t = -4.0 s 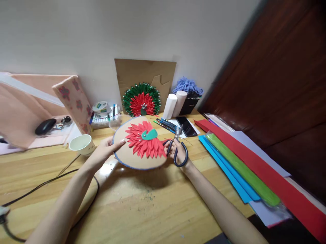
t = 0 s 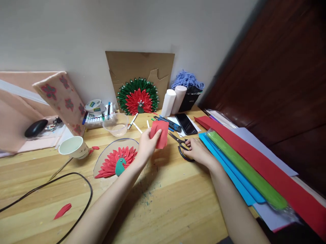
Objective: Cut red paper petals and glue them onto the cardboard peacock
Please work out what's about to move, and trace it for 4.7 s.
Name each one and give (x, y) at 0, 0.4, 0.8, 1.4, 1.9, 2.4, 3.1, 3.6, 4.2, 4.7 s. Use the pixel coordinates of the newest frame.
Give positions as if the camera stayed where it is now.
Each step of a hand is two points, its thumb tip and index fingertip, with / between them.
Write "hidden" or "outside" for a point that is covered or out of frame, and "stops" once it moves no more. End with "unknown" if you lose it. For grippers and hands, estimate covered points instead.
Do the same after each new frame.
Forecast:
black-handled scissors: (182, 145) (182, 145) (173, 155) (172, 154) stops
red paper sheet with cutouts: (159, 134) (159, 128) (146, 125) (149, 131) (148, 134) (149, 135) (146, 135) (145, 135) (144, 134) (144, 130)
left hand: (162, 130)/(161, 132) (163, 132)/(160, 131) (155, 126)/(153, 127) (156, 137)/(155, 134) (156, 138)/(155, 135) (157, 139)/(157, 136) (155, 138)/(154, 136) (156, 138)/(155, 137) (153, 136)/(152, 134) (150, 132)/(145, 134)
right hand: (183, 149)/(185, 145) (182, 147)/(184, 144) (188, 146)/(165, 159) (186, 141)/(160, 158) (186, 142)/(161, 160) (187, 143)/(162, 158) (184, 148)/(159, 159) (183, 148)/(163, 160) (178, 150)/(164, 160) (174, 152)/(164, 159)

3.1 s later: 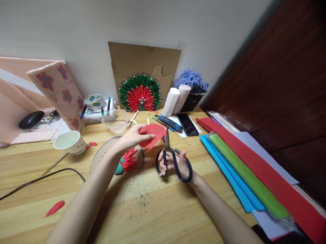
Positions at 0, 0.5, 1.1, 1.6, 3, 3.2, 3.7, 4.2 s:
red paper sheet with cutouts: (153, 136) (153, 135) (151, 133) (151, 130) (154, 128) (156, 129) stops
left hand: (156, 138)/(155, 135) (157, 138)/(156, 136) (154, 135)/(153, 133) (151, 131)/(146, 133) (160, 126)/(156, 129) (162, 128)/(159, 129) (163, 129)/(161, 128) (161, 127)/(159, 128)
right hand: (187, 150)/(158, 159) (186, 149)/(163, 160) (180, 151)/(164, 161) (175, 153)/(164, 160) (184, 150)/(163, 162) (186, 147)/(164, 161) (186, 148)/(164, 160) (177, 153)/(165, 159)

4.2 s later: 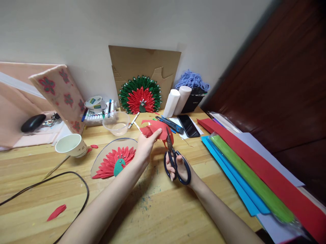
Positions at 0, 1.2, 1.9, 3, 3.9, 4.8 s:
black-handled scissors: (174, 159) (169, 165) (171, 164) (170, 165) (172, 163) (172, 163)
red paper sheet with cutouts: (159, 131) (149, 123) (160, 126) (160, 128) (167, 127) (172, 137)
left hand: (162, 129)/(160, 130) (152, 122)/(152, 124) (161, 126)/(159, 128) (162, 127)/(158, 129) (166, 129)/(158, 141) (163, 132)/(158, 142)
right hand: (179, 155)/(166, 162) (179, 164)/(163, 170) (183, 164)/(164, 170) (187, 164)/(164, 171) (181, 165)/(165, 166) (188, 161)/(164, 168)

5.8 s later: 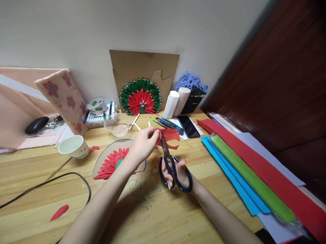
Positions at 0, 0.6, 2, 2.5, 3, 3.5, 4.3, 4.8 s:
black-handled scissors: (171, 163) (171, 163) (186, 149) (170, 161) (170, 162) (171, 162) (175, 157) (175, 161)
small red paper petal: (159, 135) (160, 135) (170, 144) (164, 137) (164, 136) (163, 136) (160, 135) (159, 140)
left hand: (159, 131)/(156, 141) (162, 134)/(158, 144) (172, 145)/(170, 145) (166, 135)/(163, 138) (165, 135)/(162, 138) (165, 134)/(162, 138) (166, 135)/(162, 139) (165, 141)/(158, 148)
right hand: (181, 163)/(163, 170) (178, 161)/(163, 168) (172, 146)/(174, 147) (174, 149)/(161, 164) (178, 156)/(163, 167) (173, 158)/(164, 168) (186, 149)/(166, 162) (183, 154)/(169, 171)

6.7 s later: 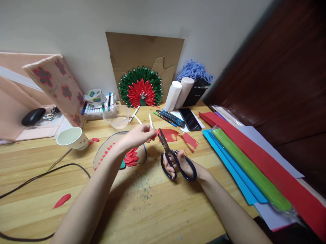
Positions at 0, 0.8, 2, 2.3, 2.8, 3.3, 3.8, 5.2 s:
right hand: (183, 151)/(166, 167) (183, 154)/(171, 169) (180, 154)/(173, 164) (179, 153)/(172, 163) (185, 151)/(168, 165) (182, 152)/(165, 165) (181, 152)/(164, 166) (163, 153)/(166, 159)

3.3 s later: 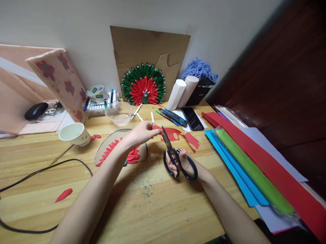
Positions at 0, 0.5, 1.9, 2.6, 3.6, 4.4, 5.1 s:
black-handled scissors: (175, 155) (173, 155) (172, 153) (171, 146) stops
small red paper petal: (157, 128) (158, 129) (155, 130) (147, 120) (121, 101) (124, 99) (126, 96)
left hand: (162, 133)/(159, 135) (163, 133)/(159, 136) (159, 133)/(158, 137) (146, 116)/(147, 120) (122, 107)/(123, 100) (122, 103)/(124, 100) (124, 104)/(124, 95)
right hand: (185, 152)/(166, 164) (184, 152)/(165, 165) (165, 152)/(168, 158) (158, 127)/(159, 121) (122, 108)/(126, 102) (128, 104)/(131, 103) (135, 105)/(131, 98)

